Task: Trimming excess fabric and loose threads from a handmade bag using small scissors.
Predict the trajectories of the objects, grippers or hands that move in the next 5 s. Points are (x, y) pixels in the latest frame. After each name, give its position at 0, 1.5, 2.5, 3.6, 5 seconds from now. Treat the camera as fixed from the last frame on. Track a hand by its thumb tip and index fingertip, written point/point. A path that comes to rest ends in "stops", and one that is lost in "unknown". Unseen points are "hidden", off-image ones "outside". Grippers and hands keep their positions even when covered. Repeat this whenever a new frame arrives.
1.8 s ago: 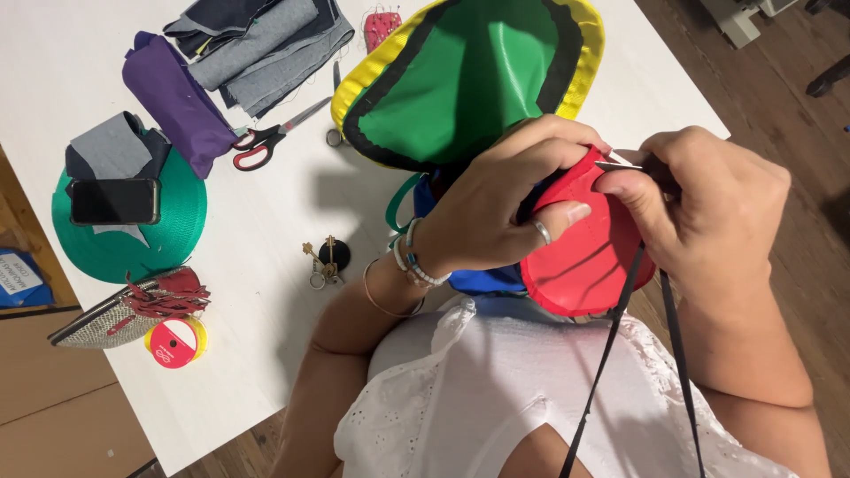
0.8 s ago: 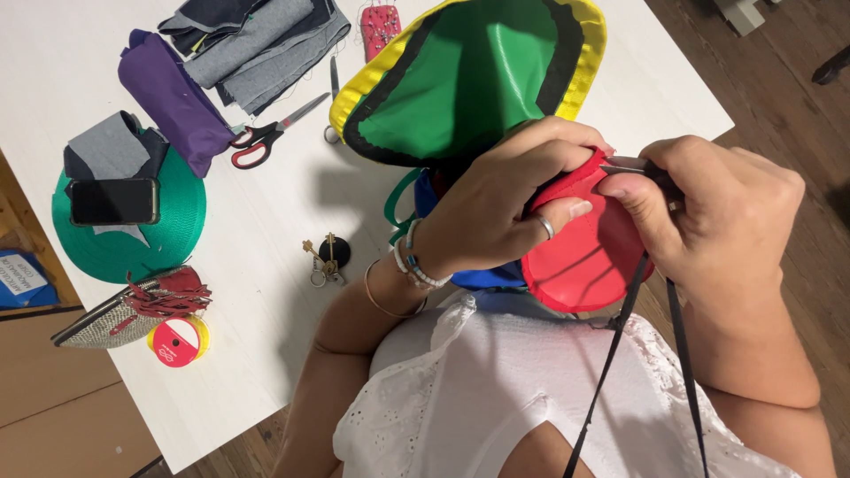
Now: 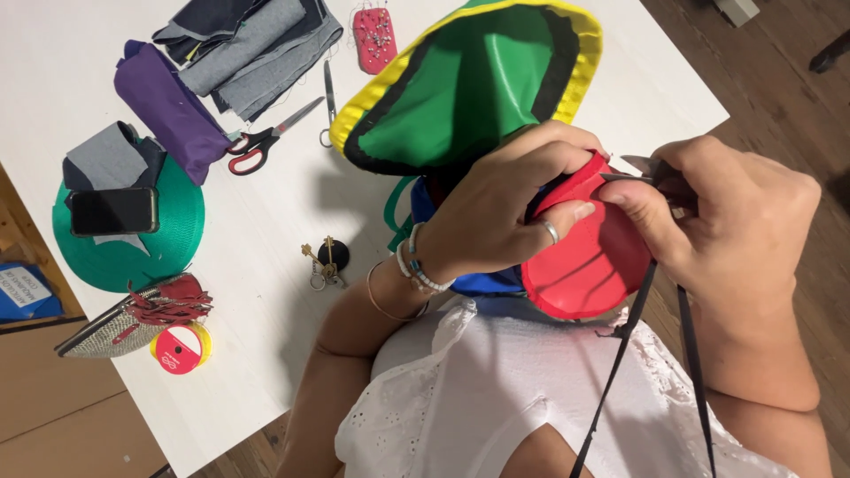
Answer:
multicolored handmade fabric bag: (568, 248) (559, 250) (555, 250) (564, 236) (557, 227)
small dark thread snips: (648, 174) (634, 169) (627, 174) (628, 174) (617, 172)
left hand: (582, 204)/(587, 176) (572, 205)/(577, 176) (572, 203)/(558, 185) (537, 207)/(587, 176) (539, 182)/(574, 173)
right hand: (602, 190)/(665, 180) (592, 187)/(642, 178) (590, 190)/(653, 174) (589, 193)/(657, 182) (571, 192)/(622, 181)

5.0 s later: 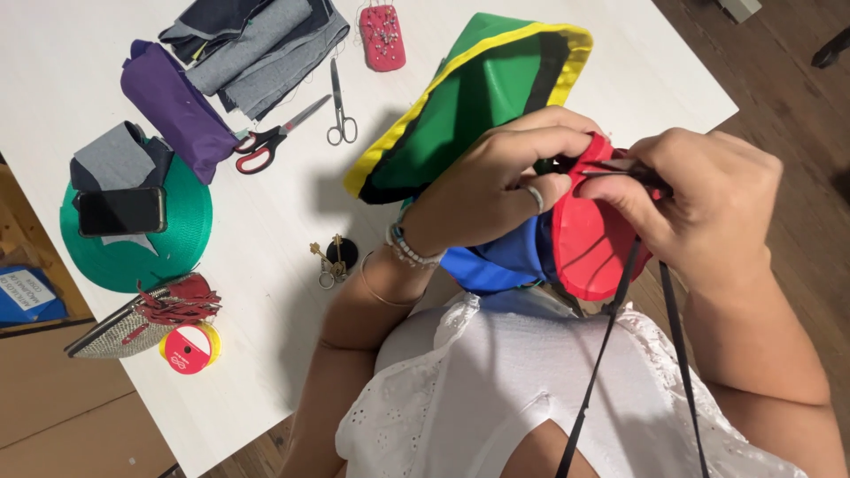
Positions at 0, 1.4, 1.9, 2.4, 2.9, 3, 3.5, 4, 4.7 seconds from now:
multicolored handmade fabric bag: (571, 223) (565, 208) stops
small dark thread snips: (631, 167) (626, 145) (626, 148) (624, 151) (623, 153) (625, 149) (626, 154) stops
left hand: (553, 177)/(588, 168) (541, 167)/(570, 151) (539, 168)/(570, 161) (538, 166)/(574, 152) (543, 170)/(581, 161) (545, 172)/(584, 159) (543, 159)/(583, 148) (545, 163)/(585, 148) (543, 164)/(585, 155)
right hand: (584, 188)/(636, 177) (579, 169)/(624, 155) (579, 169)/(621, 158) (575, 168)/(637, 162) (574, 174)/(625, 162) (578, 168)/(617, 164) (583, 169)/(643, 163) (577, 166)/(645, 161) (574, 171)/(634, 165)

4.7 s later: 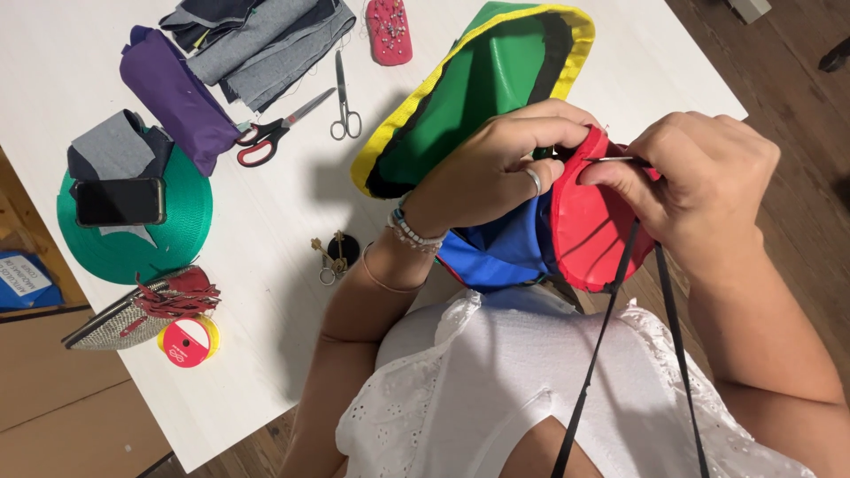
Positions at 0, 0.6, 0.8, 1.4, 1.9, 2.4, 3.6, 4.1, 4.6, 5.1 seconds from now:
multicolored handmade fabric bag: (571, 210) (576, 213) (574, 213) (575, 212) (577, 212) (576, 212) (574, 212) (571, 212) (571, 205) (541, 175)
small dark thread snips: (630, 158) (632, 162) (630, 163) (629, 164) (631, 166) (630, 158) (623, 160) (624, 163) (690, 167) (632, 192)
left hand: (551, 163)/(594, 155) (555, 167)/(594, 157) (557, 167)/(595, 155) (553, 167)/(592, 154) (557, 164)/(595, 152) (560, 165)/(594, 152) (555, 166)/(587, 154) (548, 168)/(584, 160) (557, 165)/(587, 159) (547, 124)/(583, 100)
right hand: (582, 171)/(642, 166) (587, 177)/(652, 176) (585, 178)/(657, 177) (586, 176)/(657, 176) (583, 185)/(659, 188) (584, 174)/(653, 169) (583, 171)/(666, 183) (577, 180)/(640, 171) (612, 191)/(659, 153) (579, 188)/(572, 180)

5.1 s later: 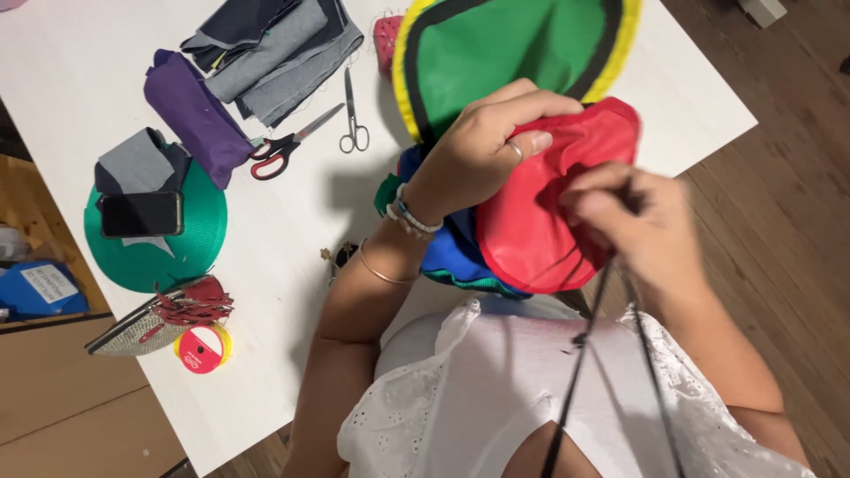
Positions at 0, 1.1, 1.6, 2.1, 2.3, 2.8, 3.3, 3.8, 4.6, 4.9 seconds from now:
multicolored handmade fabric bag: (538, 186) (541, 202) (553, 203) (561, 230) (556, 230) (561, 229) (572, 232) (562, 225) stops
small dark thread snips: (630, 200) (662, 140) (644, 160) (625, 182) (619, 186) (618, 187) (619, 183) (611, 175) (618, 177) (609, 174)
left hand: (541, 137)/(576, 113) (539, 179)/(539, 176) (540, 181)/(558, 162) (560, 184)/(576, 189) (551, 170)/(543, 205) (545, 171)/(537, 199) (557, 176)/(551, 194) (549, 161)/(552, 190) (556, 168)/(553, 191) (562, 159)/(544, 190)
right hand: (577, 198)/(570, 190) (597, 154)/(612, 151) (728, 155)/(688, 140) (606, 198)/(642, 172) (591, 198)/(636, 189) (587, 196)/(639, 193) (598, 185)/(648, 180) (585, 190)/(631, 179) (589, 181)/(647, 181) (582, 189)/(646, 183)

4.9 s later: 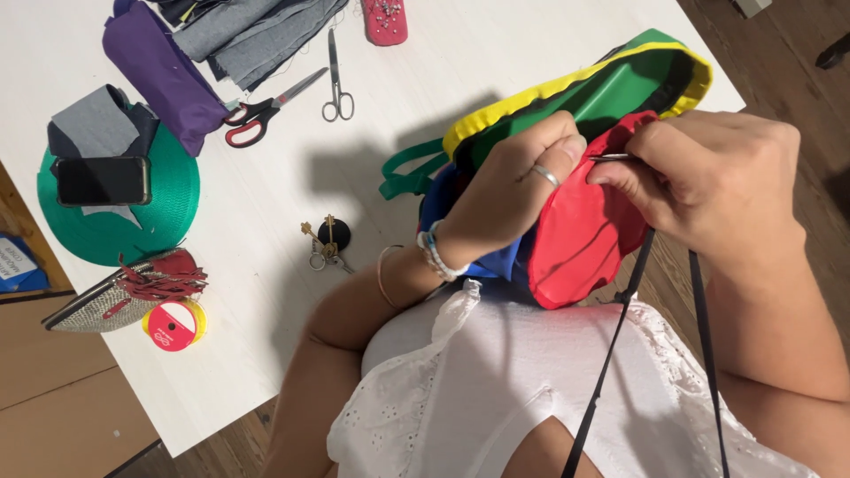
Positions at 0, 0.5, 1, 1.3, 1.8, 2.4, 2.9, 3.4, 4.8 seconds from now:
multicolored handmade fabric bag: (574, 210) (570, 216) (570, 217) (568, 218) (567, 219) (568, 220) (568, 220) (565, 218) (562, 225)
small dark thread snips: (620, 158) (625, 160) (633, 170) (630, 172) (630, 180) (624, 178) (622, 177) (615, 182) (619, 187)
left hand: (576, 140)/(553, 173) (573, 156)/(552, 180) (573, 149)/(541, 178) (573, 155)/(545, 184) (569, 159)/(542, 187) (572, 161)/(543, 187) (568, 160)/(543, 186) (562, 160)/(545, 188) (570, 163)/(545, 190)
right hand: (591, 172)/(657, 169) (589, 186)/(626, 179) (589, 186)/(642, 179) (585, 188)/(636, 177) (582, 197)/(643, 187) (584, 186)/(664, 189) (583, 182)/(667, 186) (582, 193)/(653, 192) (579, 206)/(635, 195)

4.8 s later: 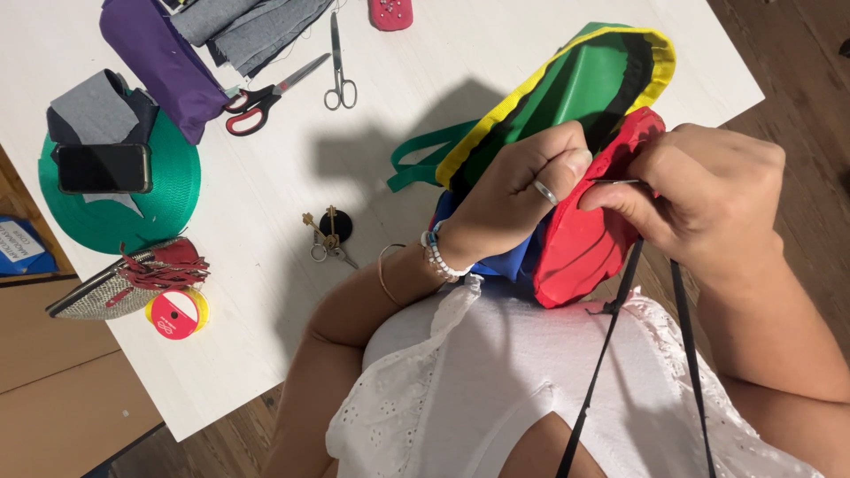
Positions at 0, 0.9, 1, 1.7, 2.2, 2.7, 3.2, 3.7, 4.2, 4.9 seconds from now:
multicolored handmade fabric bag: (570, 220) (571, 219) (569, 218) (570, 219) (570, 219) (568, 219) (568, 216) (569, 212) (563, 210) (564, 162)
small dark thread snips: (630, 182) (627, 173) (628, 174) (629, 179) (627, 176) (625, 178) (621, 170) (621, 167) (613, 168) (725, 91)
left hand: (580, 157)/(554, 184) (581, 151)/(555, 182) (578, 152)/(555, 180) (579, 151)/(556, 179) (576, 153)/(555, 180) (577, 143)/(549, 172) (575, 140)/(551, 170) (570, 135)/(548, 161) (572, 136)/(550, 161) (579, 84)/(566, 73)
right hand: (587, 200)/(646, 190) (583, 190)/(669, 187) (585, 193)/(659, 186) (581, 191)/(656, 188) (579, 189)/(657, 188) (577, 196)/(648, 192) (577, 188)/(657, 186) (578, 182)/(648, 180) (577, 187)/(636, 179) (637, 92)/(672, 124)

